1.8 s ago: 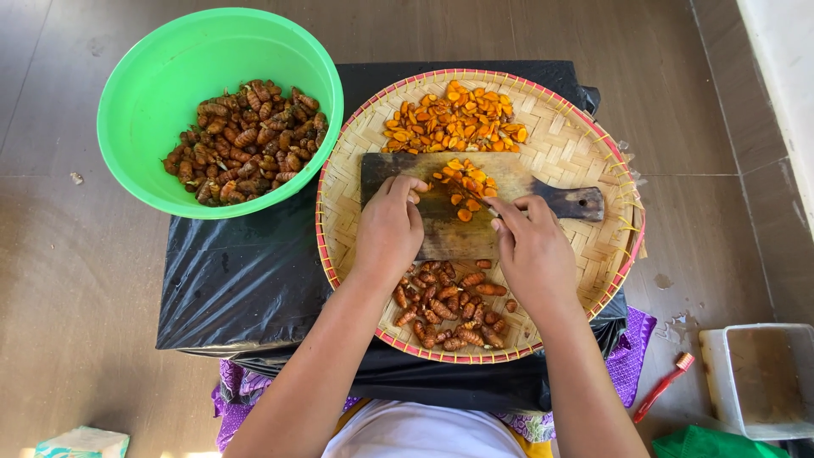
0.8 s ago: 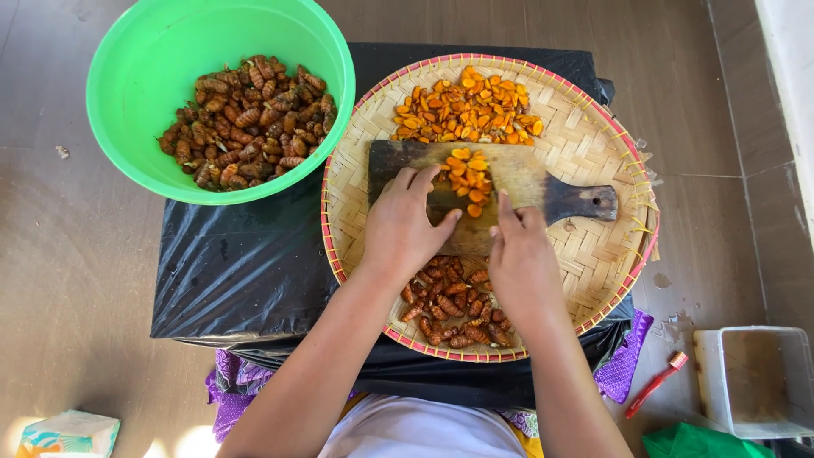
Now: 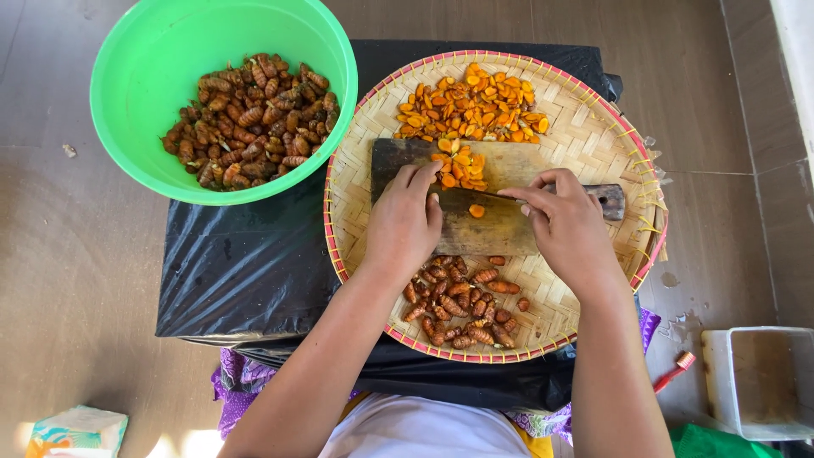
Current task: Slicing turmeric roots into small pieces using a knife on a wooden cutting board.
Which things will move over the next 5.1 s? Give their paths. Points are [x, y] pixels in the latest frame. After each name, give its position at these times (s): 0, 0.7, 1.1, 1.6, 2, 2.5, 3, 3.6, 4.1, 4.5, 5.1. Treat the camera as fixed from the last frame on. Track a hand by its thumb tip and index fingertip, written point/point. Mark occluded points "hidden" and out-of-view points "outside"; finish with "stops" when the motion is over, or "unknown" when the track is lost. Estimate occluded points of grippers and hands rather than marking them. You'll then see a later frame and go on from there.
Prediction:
small dark-bladed knife: [493, 195] [491, 210] [484, 237] [498, 223] [492, 223] [480, 222] [476, 220] [469, 222] [462, 217] [467, 226] [465, 217]
brown turmeric root: hidden hidden hidden [416, 266] [430, 260] [444, 200] [448, 200] [447, 197] stops
left hand: [429, 199]/[438, 164] [419, 202]/[442, 167] [420, 256]/[436, 221] [409, 269]/[419, 259] [426, 263]/[429, 253] [452, 213]/[443, 197] [449, 209]/[450, 193] [445, 208]/[447, 199] [443, 210]/[444, 198] stops
right hand: [527, 208]/[506, 193] [525, 225]/[498, 206] [512, 249]/[491, 231] [523, 238]/[507, 220] [519, 240]/[504, 222] [495, 246]/[489, 219] [492, 261]/[482, 223] [482, 279]/[477, 227] [471, 263]/[471, 227] [483, 283]/[475, 230] [477, 265]/[473, 217]

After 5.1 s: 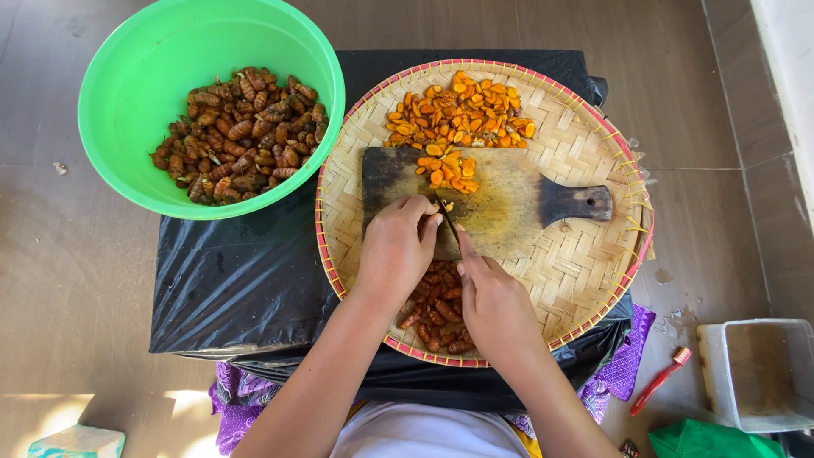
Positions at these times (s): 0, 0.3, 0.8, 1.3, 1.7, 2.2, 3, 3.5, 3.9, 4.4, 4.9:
small dark-bladed knife: [453, 229] [455, 236] [449, 230] [452, 236] [448, 230] [446, 230] [458, 233] [455, 221] [459, 221] [455, 218] [471, 230]
left hand: [433, 222]/[430, 217] [430, 222]/[430, 215] [432, 216]/[430, 214] [428, 220]/[426, 214] [429, 219]/[425, 213] [429, 216]/[426, 212] [433, 221]/[434, 210] [439, 218]/[432, 207] [425, 207]/[424, 177] [412, 218]/[442, 181] [417, 214]/[412, 175]
right hand: [467, 277]/[461, 229] [474, 298]/[464, 247] [464, 274]/[455, 231] [468, 293]/[462, 245] [462, 289]/[461, 236] [461, 271]/[455, 232] [476, 286]/[467, 233] [467, 258]/[460, 218] [477, 261]/[467, 223] [484, 263]/[462, 219] [498, 291]/[487, 236]

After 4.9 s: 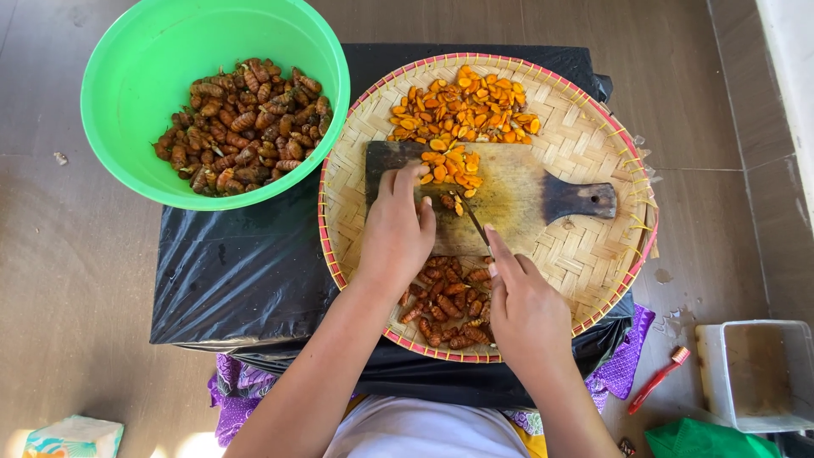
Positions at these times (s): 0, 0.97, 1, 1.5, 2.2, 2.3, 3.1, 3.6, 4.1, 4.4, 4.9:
small dark-bladed knife: [477, 224] [465, 226] [464, 226] [453, 213] [456, 226] [452, 219] [458, 225] [462, 231] [457, 225] [456, 223] [461, 228]
left hand: [424, 207]/[420, 168] [436, 211]/[437, 202] [436, 211]/[438, 204] [438, 208]/[436, 207] [439, 208]/[436, 212] [439, 208]/[436, 212] [434, 210]/[433, 207] stops
right hand: [503, 285]/[494, 230] [484, 280]/[479, 230] [484, 281]/[479, 231] [470, 260]/[462, 221] [469, 280]/[465, 236] [466, 267]/[460, 222] [473, 285]/[472, 231] [477, 280]/[469, 236] [476, 276]/[465, 232] [470, 262]/[463, 226] [479, 285]/[472, 231]

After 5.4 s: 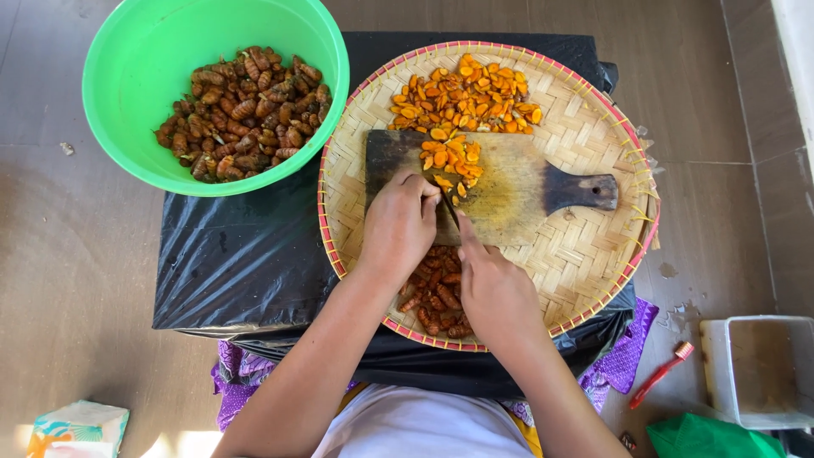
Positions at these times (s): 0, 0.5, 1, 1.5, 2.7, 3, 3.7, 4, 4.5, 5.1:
small dark-bladed knife: [453, 212] [455, 220] [453, 213] [457, 217] [457, 226] [467, 185] [481, 235] [482, 230] [492, 220] [477, 234]
brown turmeric root: hidden hidden hidden hidden hidden hidden [485, 250] [485, 250] [485, 252] [452, 232]
left hand: [435, 202]/[432, 202] [430, 202]/[429, 206] [433, 202]/[430, 205] [428, 203]/[427, 202] [411, 199]/[428, 185] [408, 199]/[419, 169] [420, 232]/[431, 227] [393, 278]/[398, 269] [470, 272]/[471, 260] [446, 237]/[446, 228]
right hand: [466, 254]/[459, 216] [472, 263]/[463, 223] [470, 251]/[461, 219] [478, 275]/[469, 223] [489, 262]/[465, 234] [497, 223]/[477, 192] [502, 256]/[487, 228] [503, 256]/[490, 227] [510, 252]/[503, 224] [494, 254]/[484, 225]

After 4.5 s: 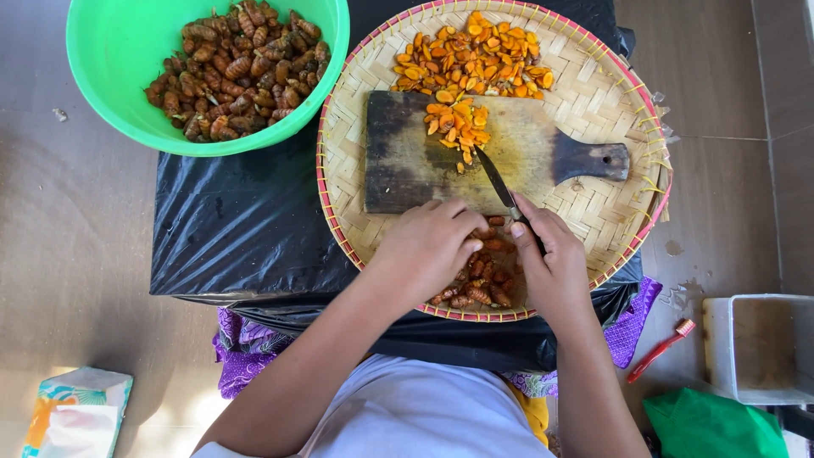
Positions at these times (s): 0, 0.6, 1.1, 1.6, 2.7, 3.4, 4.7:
small dark-bladed knife: [501, 188] [485, 203] [473, 170] [466, 180] [456, 166] [460, 176] [462, 179]
brown turmeric root: [492, 221] [459, 200] [432, 155] [436, 157] [438, 158] [434, 158] [439, 150]
left hand: [475, 243]/[476, 231] [451, 205]/[452, 196] [425, 164]/[426, 152] [440, 176]/[437, 152] [437, 171]/[439, 156] [434, 171]/[436, 157] [432, 163]/[438, 157]
right hand: [519, 223]/[513, 193] [502, 224]/[493, 194] [495, 194]/[484, 167] [479, 210]/[474, 180] [468, 224]/[462, 176] [478, 226]/[470, 177] [477, 226]/[471, 178]

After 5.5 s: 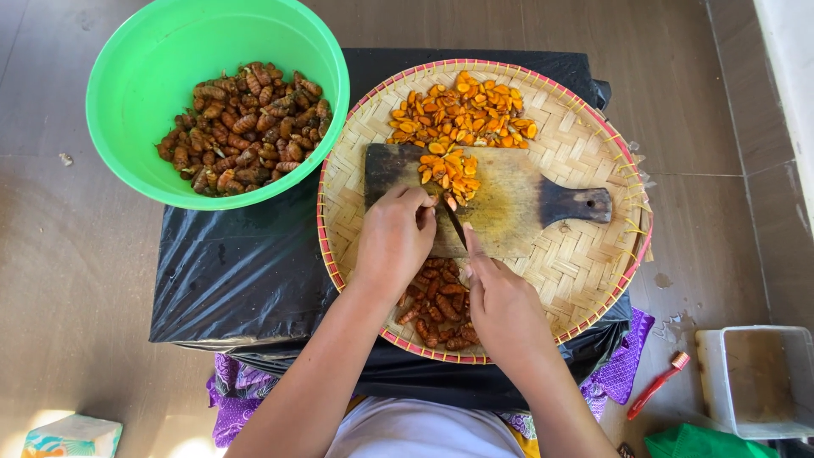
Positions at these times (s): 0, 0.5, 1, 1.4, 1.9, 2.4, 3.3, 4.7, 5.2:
small dark-bladed knife: [458, 228] [445, 214] [455, 228] [444, 219] [446, 227] [447, 225] [458, 222] [461, 213] [466, 252]
left hand: [425, 216]/[429, 207] [427, 215]/[428, 207] [427, 217]/[426, 214] [425, 216]/[425, 211] [427, 212]/[426, 211] [424, 209]/[427, 211] [424, 209]/[422, 196] [417, 210]/[441, 187] [420, 216]/[420, 181]
right hand: [477, 285]/[469, 230] [457, 266]/[456, 220] [473, 282]/[466, 228] [455, 276]/[457, 226] [462, 273]/[453, 231] [464, 276]/[455, 228] [497, 276]/[469, 228] [495, 262]/[468, 220] [502, 290]/[477, 249]

